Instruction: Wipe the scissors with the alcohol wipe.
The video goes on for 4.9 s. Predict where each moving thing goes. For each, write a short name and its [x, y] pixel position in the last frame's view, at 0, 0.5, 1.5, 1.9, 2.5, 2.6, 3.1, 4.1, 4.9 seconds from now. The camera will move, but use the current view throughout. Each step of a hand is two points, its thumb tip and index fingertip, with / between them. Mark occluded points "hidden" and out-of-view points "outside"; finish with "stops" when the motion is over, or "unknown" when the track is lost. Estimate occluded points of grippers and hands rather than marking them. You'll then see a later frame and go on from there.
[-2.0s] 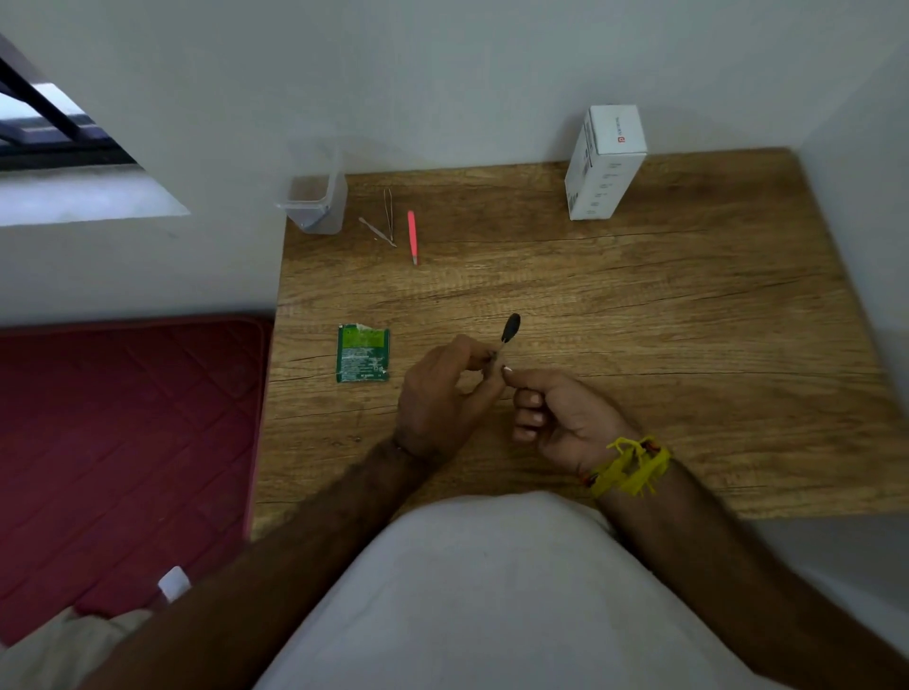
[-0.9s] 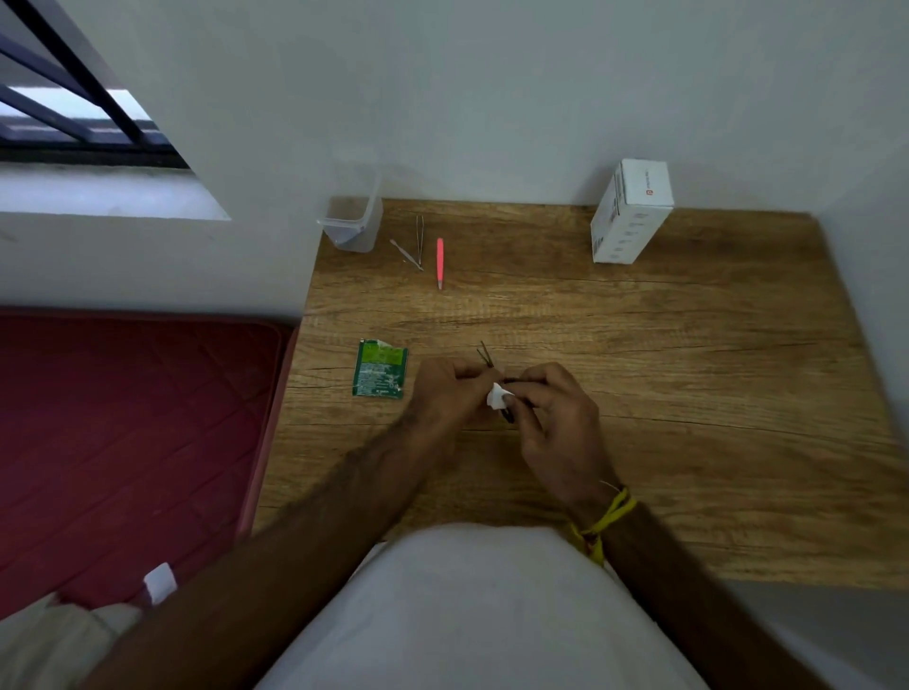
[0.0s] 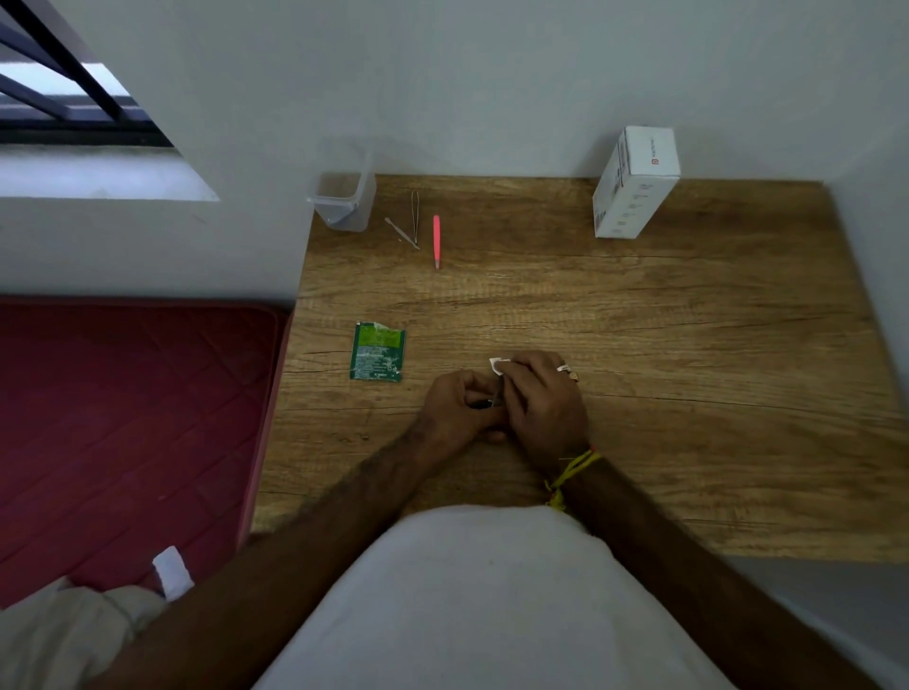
white alcohol wipe: [498, 364] [501, 360] [506, 368] [504, 374] [522, 377] [510, 391] [510, 392] [519, 394] [523, 400]
left hand: [512, 416]/[501, 396] [513, 418]/[500, 400] [513, 418]/[501, 401] [514, 419]/[502, 402] [516, 417]/[504, 384] [516, 418]/[506, 381] [516, 431]/[508, 379] [497, 407]/[506, 381] [498, 403]/[504, 378]
right hand: [512, 369]/[504, 357] [511, 366]/[503, 355] [513, 379]/[507, 368] [512, 388]/[506, 373] [534, 392]/[524, 378] [523, 403]/[514, 389] [521, 404]/[514, 391] [525, 406]/[520, 393] [532, 408]/[525, 398]

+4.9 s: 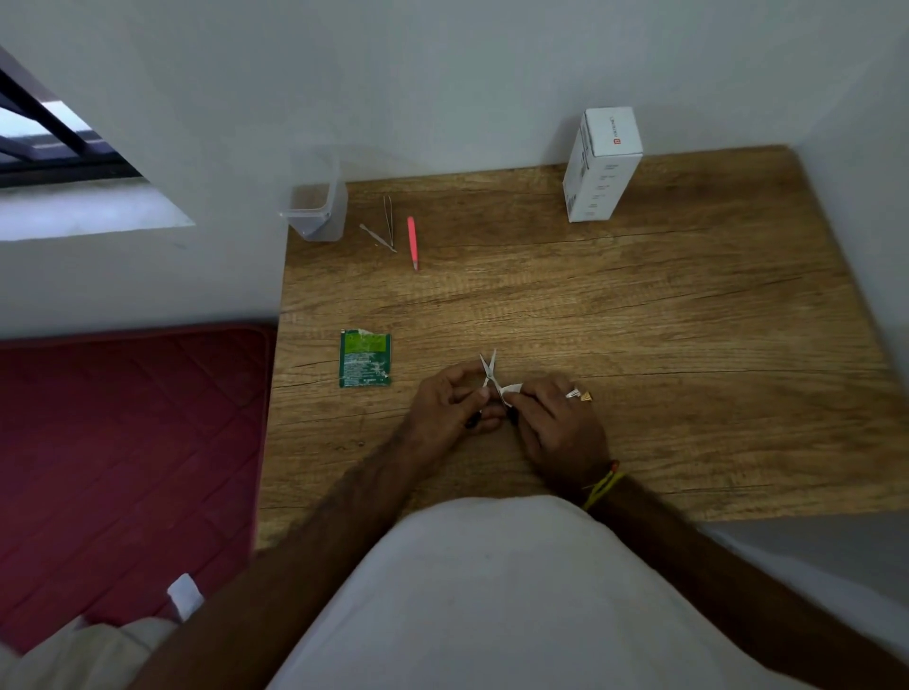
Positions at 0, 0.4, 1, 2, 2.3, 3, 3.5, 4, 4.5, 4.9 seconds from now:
white alcohol wipe: [511, 390] [507, 389] [508, 403] [522, 419] [523, 413] [523, 402] [515, 387] [506, 393] [507, 393] [514, 402]
right hand: [521, 397]/[513, 387] [519, 399]/[512, 387] [519, 408]/[512, 399] [527, 430]/[522, 417] [531, 423]/[526, 411] [535, 411]/[529, 401] [528, 395]/[523, 384] [518, 398]/[513, 388] [521, 398]/[516, 388] [529, 408]/[521, 397]

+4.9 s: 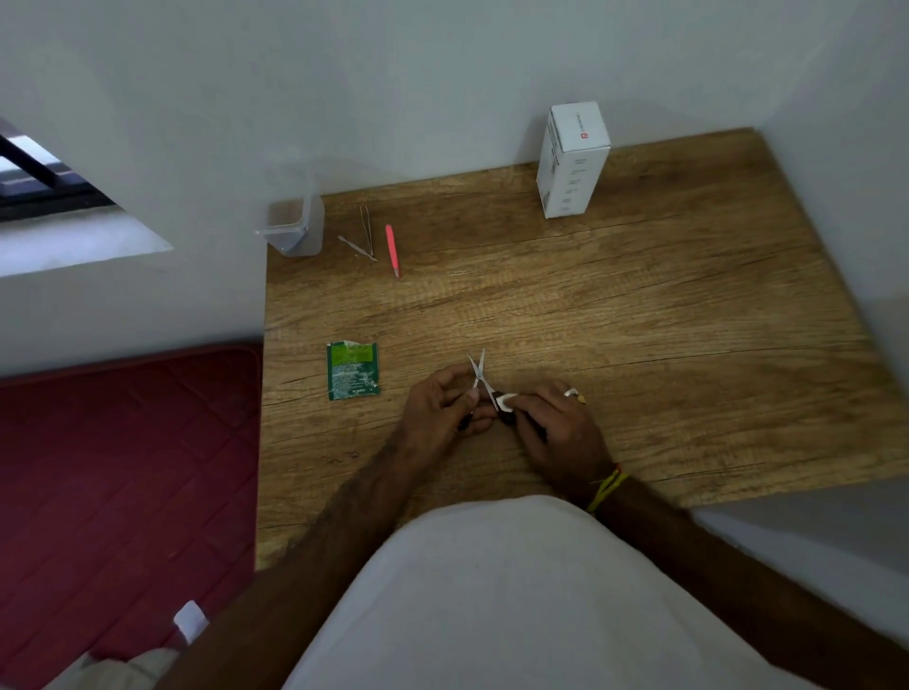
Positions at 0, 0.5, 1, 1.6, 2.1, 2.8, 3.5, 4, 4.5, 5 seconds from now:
white alcohol wipe: [504, 401] [508, 397] [484, 379] [484, 383] [479, 364] [477, 360] [482, 351] [483, 350] [502, 339] [470, 375]
left hand: [479, 394]/[480, 366] [477, 395]/[478, 367] [476, 397]/[480, 374] [476, 396]/[480, 372] [478, 397]/[479, 367] [478, 395]/[477, 368] [480, 396]/[478, 367] [478, 395]/[477, 368] [479, 395]/[476, 365] [456, 361]/[473, 373]
right hand: [519, 406]/[511, 395] [524, 400]/[513, 387] [496, 384]/[489, 378] [491, 393]/[486, 383] [493, 371]/[486, 362] [492, 368]/[483, 357] [492, 361]/[486, 347] [493, 362]/[487, 348] [512, 352]/[503, 338] [485, 379]/[475, 370]

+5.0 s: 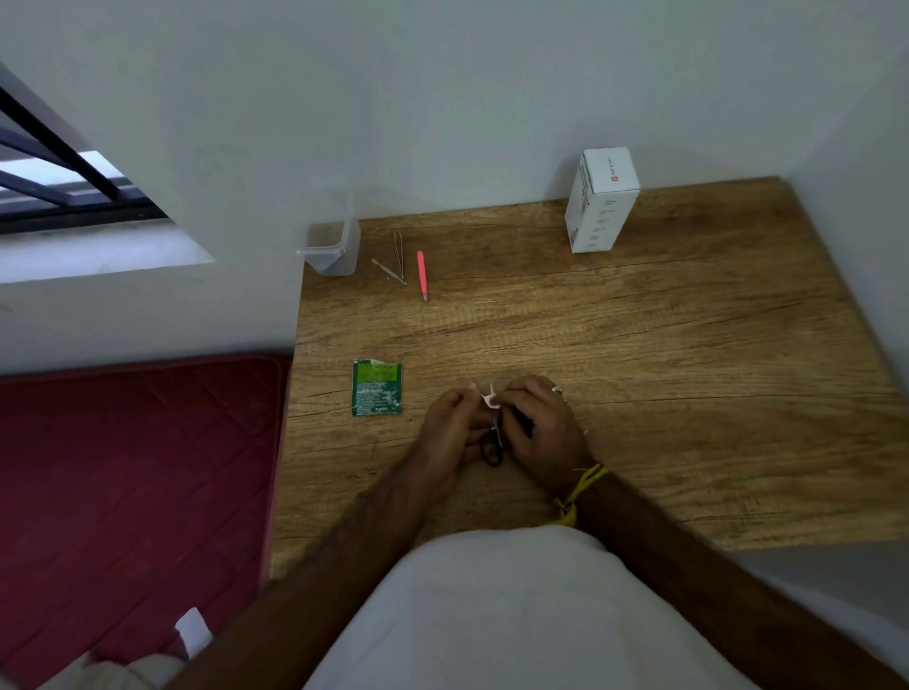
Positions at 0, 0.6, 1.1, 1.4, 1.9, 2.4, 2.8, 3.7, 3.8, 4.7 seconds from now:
small black-handled scissors: [493, 425] [492, 400] stops
white alcohol wipe: [491, 401] [499, 404] [499, 408] [501, 410] [512, 407] [498, 420] [498, 421] [503, 441] [507, 441] [512, 431]
right hand: [506, 406]/[496, 396] [507, 413]/[501, 400] [510, 416]/[501, 405] [512, 416]/[502, 407] [534, 414]/[523, 402] [508, 426]/[504, 416] [508, 426]/[503, 416] [511, 447]/[508, 438] [512, 445]/[508, 436] [523, 439]/[517, 425]

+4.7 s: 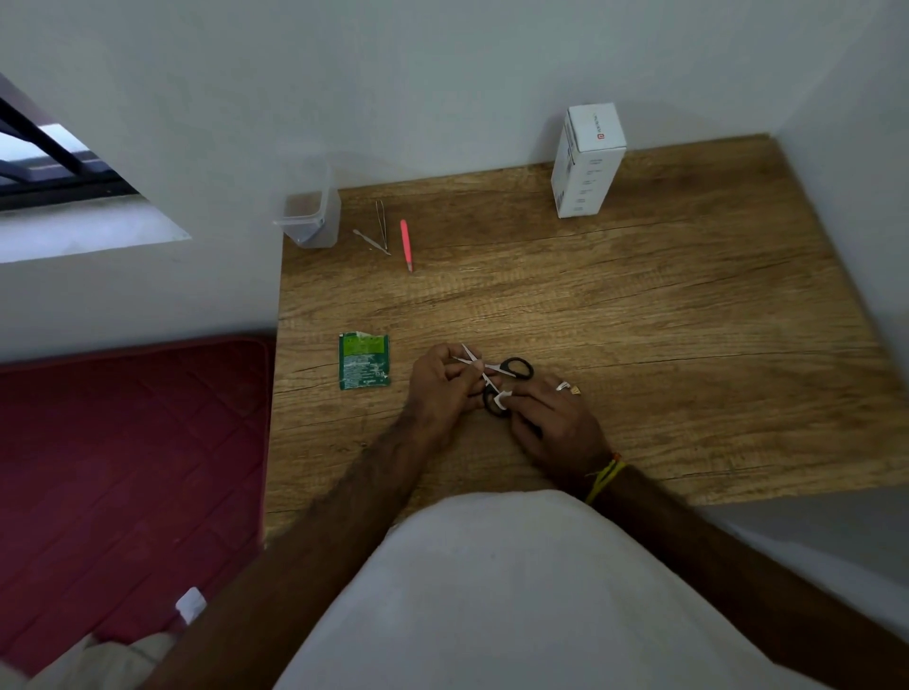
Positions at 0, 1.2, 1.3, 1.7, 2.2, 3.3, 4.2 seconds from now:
small black-handled scissors: [487, 371] [488, 371] [489, 371] [487, 370] [485, 370] [477, 353] [483, 391]
white alcohol wipe: [501, 398] [495, 393] [498, 398] [504, 408] [492, 405] [497, 379] hidden
right hand: [513, 406]/[507, 393] [503, 402]/[499, 390] [505, 406]/[503, 395] [513, 415]/[514, 412] [499, 412]/[499, 408] [503, 376]/[494, 372] [499, 421]/[483, 420]

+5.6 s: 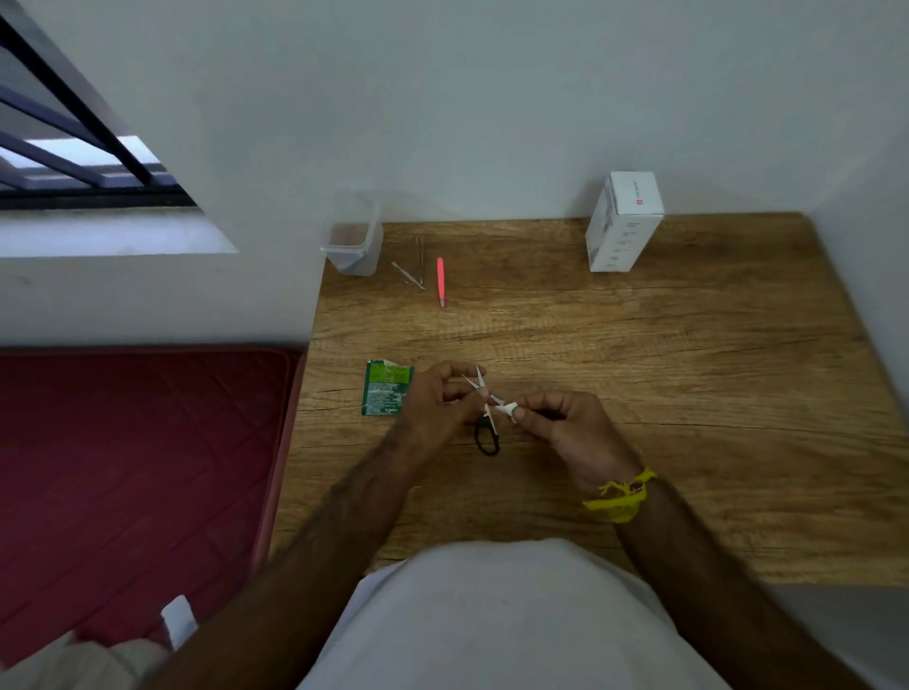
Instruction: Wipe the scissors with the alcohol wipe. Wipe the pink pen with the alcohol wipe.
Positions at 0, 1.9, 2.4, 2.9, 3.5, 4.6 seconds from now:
small black-handled scissors: [487, 400] [447, 377] [346, 218] [348, 232] [350, 245] [350, 245]
white alcohol wipe: [508, 410] [478, 351] [472, 328] [466, 308] [496, 310] [523, 373]
pink pen-like tweezers: [440, 280] [440, 280] [440, 280] [440, 280] [464, 295] [497, 414]
left hand: [482, 391]/[479, 377] [447, 388]/[444, 379] [332, 227]/[332, 220] [365, 202]/[345, 196] [453, 312]/[450, 312] [479, 401]/[492, 392]
right hand: [512, 414]/[508, 404] [488, 350]/[479, 355] unknown

